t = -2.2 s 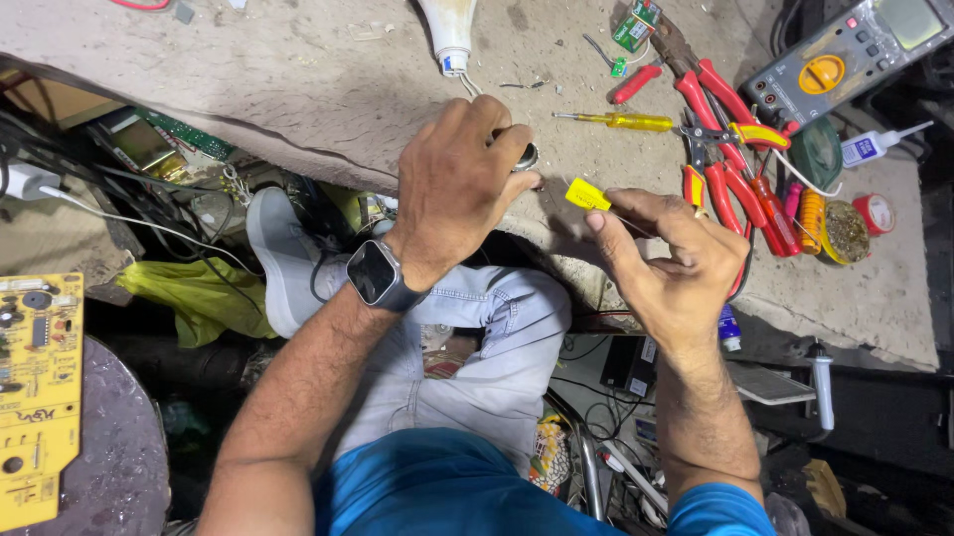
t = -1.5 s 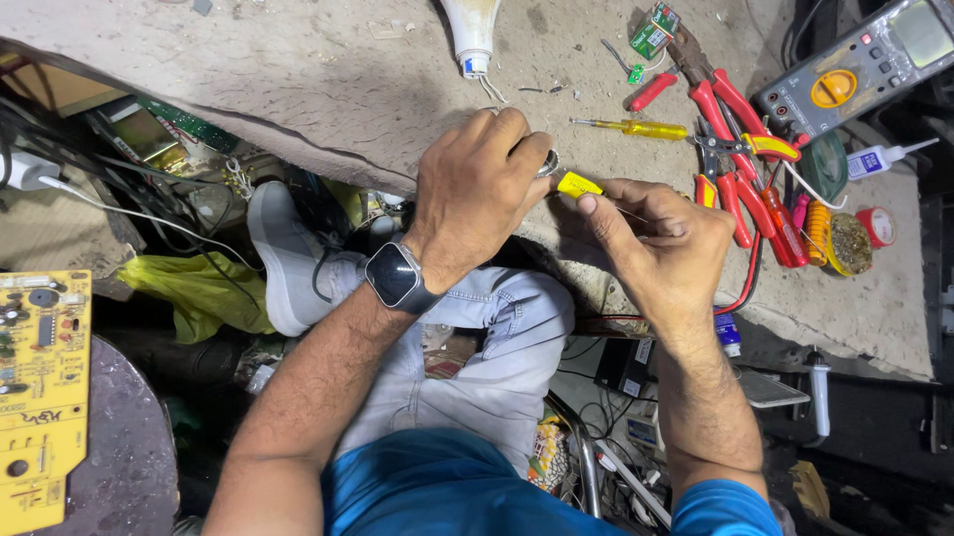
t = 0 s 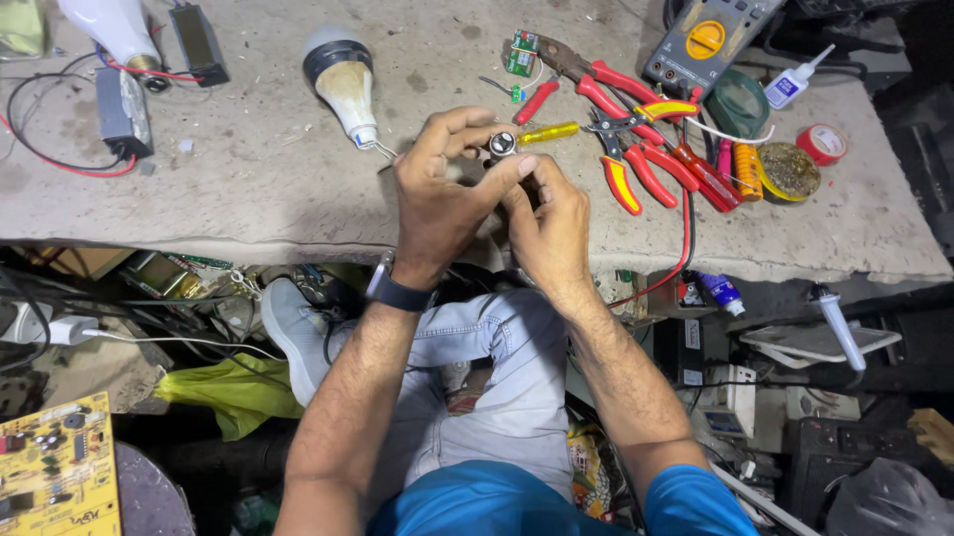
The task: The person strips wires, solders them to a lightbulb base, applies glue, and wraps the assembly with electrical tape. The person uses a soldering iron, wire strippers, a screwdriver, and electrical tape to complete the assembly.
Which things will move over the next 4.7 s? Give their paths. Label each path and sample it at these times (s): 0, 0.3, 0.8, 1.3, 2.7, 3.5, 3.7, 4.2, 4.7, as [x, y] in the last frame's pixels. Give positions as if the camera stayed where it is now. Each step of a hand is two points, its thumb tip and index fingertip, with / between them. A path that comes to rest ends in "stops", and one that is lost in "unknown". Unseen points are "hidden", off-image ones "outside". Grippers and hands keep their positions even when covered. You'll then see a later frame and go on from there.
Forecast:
metal bulb base cap: [502, 144] [509, 127] [547, 155] [496, 121] [520, 139] [508, 140] [488, 145] [455, 153] [453, 145]
soldering iron with gray handle: [832, 310] [832, 310] [832, 310] [832, 310] [832, 310] [832, 310] [831, 314] outside [906, 183]
left hand: [527, 159]/[484, 106] [524, 151]/[512, 115] [556, 178]/[546, 146] [505, 142]/[503, 118] [521, 158]/[528, 132] [516, 161]/[505, 126] [497, 161]/[486, 129] [470, 162]/[456, 151] [463, 159]/[458, 144]
right hand: [506, 179]/[509, 167] [509, 176]/[510, 165] [527, 198]/[529, 188] [529, 183]/[534, 167] [538, 188]/[555, 157] [854, 340]/[797, 328] [856, 302]/[829, 299] outside [887, 172]/[912, 186]

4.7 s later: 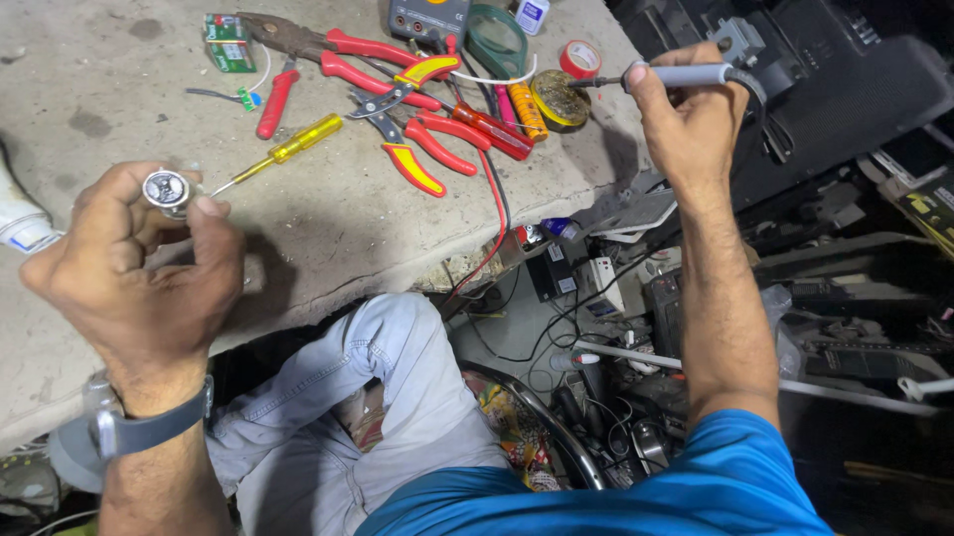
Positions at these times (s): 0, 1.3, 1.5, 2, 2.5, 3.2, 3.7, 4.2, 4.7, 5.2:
metal bulb base cap: [167, 191] [181, 170] [182, 168] [179, 169] [186, 171] [89, 229] [352, 385] [384, 390] [363, 411] [347, 413]
soldering iron with gray handle: [653, 77] [105, 276] [109, 273] [171, 260] [238, 217] [754, 295] [652, 221] [581, 247] stops
left hand: [193, 204]/[174, 187] [210, 187]/[153, 151] [210, 187]/[154, 148] [207, 189]/[144, 144] [214, 191]/[158, 145] [217, 250]/[152, 223] [379, 396]/[342, 365] [400, 395]/[390, 375] [382, 420]/[359, 392] [365, 422]/[336, 397]
right hand: [637, 73]/[657, 80] [426, 170]/[432, 130] [422, 172]/[428, 131] [422, 173]/[432, 133] [431, 156]/[449, 116] [790, 294]/[769, 299] [684, 190]/[663, 205] [413, 417]/[401, 372] [405, 415]/[402, 401] [414, 391]/[406, 381]

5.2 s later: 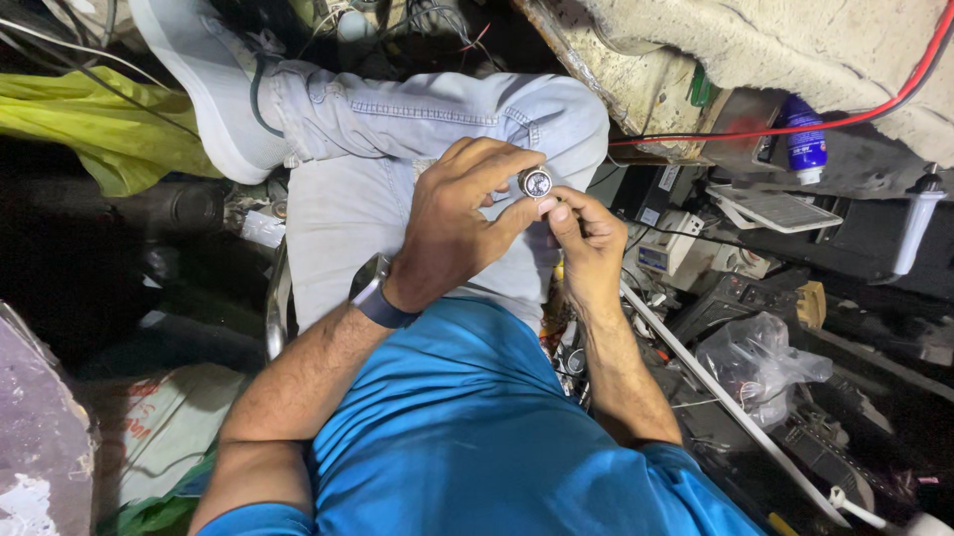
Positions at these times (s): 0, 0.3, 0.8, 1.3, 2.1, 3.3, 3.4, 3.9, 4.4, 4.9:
metal bulb base cap: [535, 183] [537, 184] [536, 187] [499, 142] [512, 149] outside outside [855, 127] [476, 219] [473, 252]
yellow capacitor with wire leads: hidden [589, 212] [590, 223] [565, 219] [547, 188] hidden hidden hidden hidden hidden
soldering iron with gray handle: [924, 207] [924, 207] [924, 207] hidden hidden hidden hidden hidden hidden [601, 303]
left hand: [545, 207]/[538, 158] [545, 205]/[538, 156] [540, 203]/[536, 159] [476, 129]/[515, 143] [492, 144]/[529, 153] outside outside [847, 176]/[881, 81] [481, 243]/[479, 201] [469, 269]/[467, 235]
right hand: [557, 210]/[549, 194] [570, 215]/[581, 190] [567, 228]/[592, 201] [556, 230]/[580, 212] [542, 206]/[560, 183] outside outside outside/[913, 213] unknown

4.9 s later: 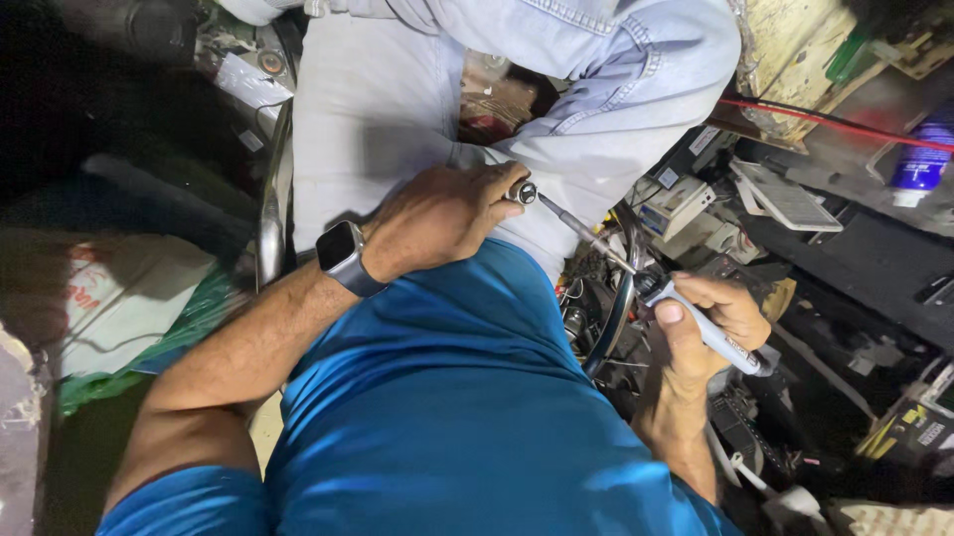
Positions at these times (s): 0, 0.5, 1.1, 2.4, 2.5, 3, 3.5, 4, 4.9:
metal bulb base cap: [523, 192] [514, 189] [512, 189] [513, 192] [512, 191] [509, 190] [513, 188] [510, 185] [513, 173]
soldering iron with gray handle: [663, 293] [652, 289] [644, 285] [641, 287] [640, 288] [639, 286] [634, 281] [628, 278] [626, 265]
left hand: [515, 211]/[520, 168] [504, 215]/[510, 163] [505, 215]/[507, 164] [507, 216]/[509, 170] [508, 216]/[509, 169] [506, 212]/[508, 168] [509, 207]/[512, 169] [511, 208]/[509, 171] [508, 191]/[521, 153]
right hand: [671, 304]/[687, 284] [654, 299]/[674, 275] [645, 298]/[664, 276] [645, 301]/[663, 279] [643, 300]/[662, 278] [641, 295]/[656, 275] [636, 292]/[651, 275] [632, 287]/[645, 270] [632, 277]/[645, 259]

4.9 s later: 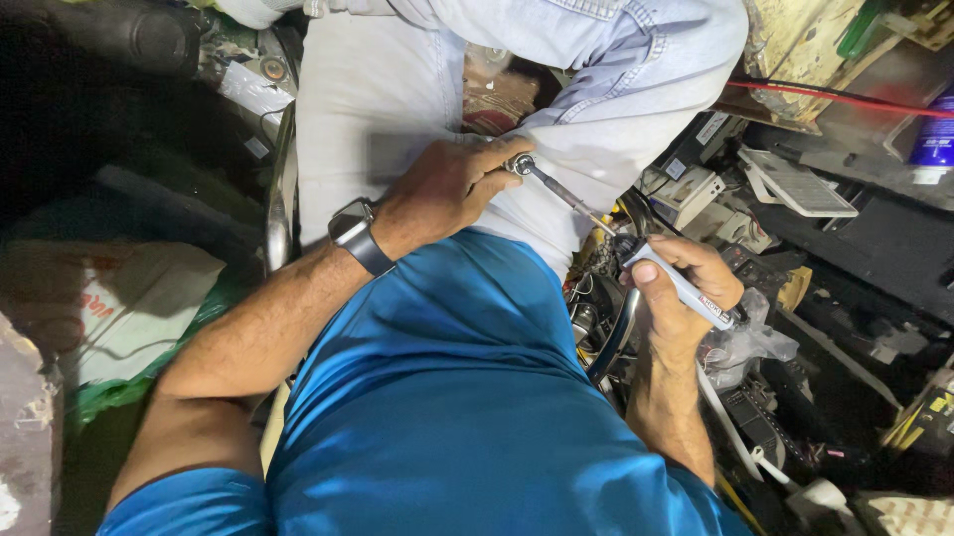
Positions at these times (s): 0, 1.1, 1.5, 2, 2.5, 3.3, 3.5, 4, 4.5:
metal bulb base cap: [520, 164] [517, 151] [517, 149] [518, 151] [516, 152] outside hidden outside [628, 153]
soldering iron with gray handle: [638, 253] [634, 244] [631, 241] [630, 240] [623, 245] outside outside outside [953, 377]
right hand: [645, 265]/[658, 246] [637, 253]/[649, 234] [634, 251]/[649, 231] [634, 251]/[647, 232] [623, 257]/[639, 235] outside outside outside outside

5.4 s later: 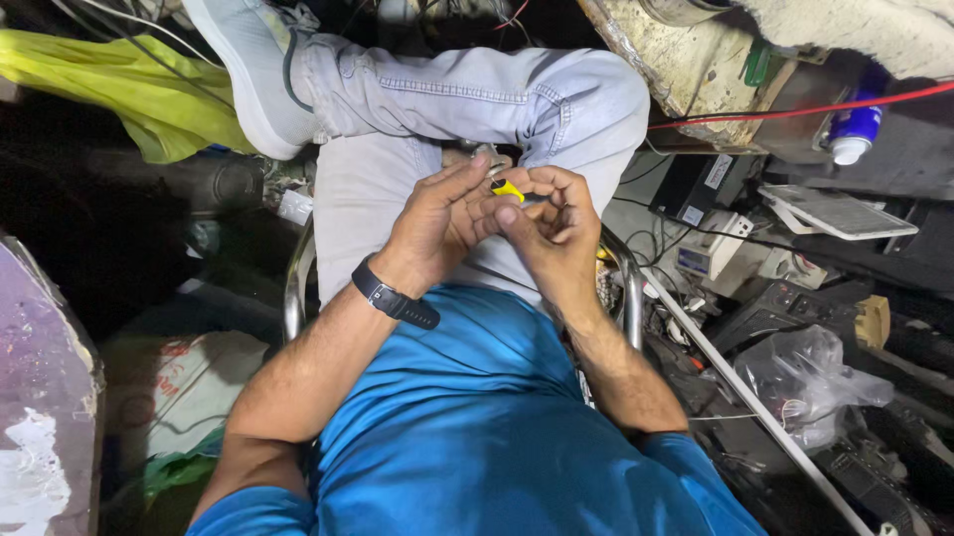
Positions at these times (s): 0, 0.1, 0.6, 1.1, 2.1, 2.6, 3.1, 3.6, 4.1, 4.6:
metal bulb base cap: [487, 158] [478, 156] [458, 161] [450, 165] [444, 183] [446, 183] [443, 175] [439, 176] [449, 195] [454, 211]
yellow capacitor with wire leads: [508, 191] [498, 194] [479, 196] [484, 207] [489, 230] [495, 230] [507, 214] [514, 202] [514, 208] hidden
left hand: [476, 159]/[506, 165] [468, 155]/[499, 164] [437, 150]/[475, 159] [431, 152]/[467, 157] [434, 187]/[459, 193] [437, 186]/[460, 194] [421, 164]/[469, 177] [427, 187]/[454, 177] [458, 215]/[440, 170] [463, 231]/[454, 189]
right hand: [506, 210]/[530, 174] [491, 207]/[518, 171] [489, 199]/[504, 173] [484, 214]/[488, 184] [489, 209]/[487, 215] [493, 210]/[493, 214] [488, 211]/[498, 197] [489, 196]/[497, 183] [480, 207]/[486, 188] [487, 223]/[483, 208]

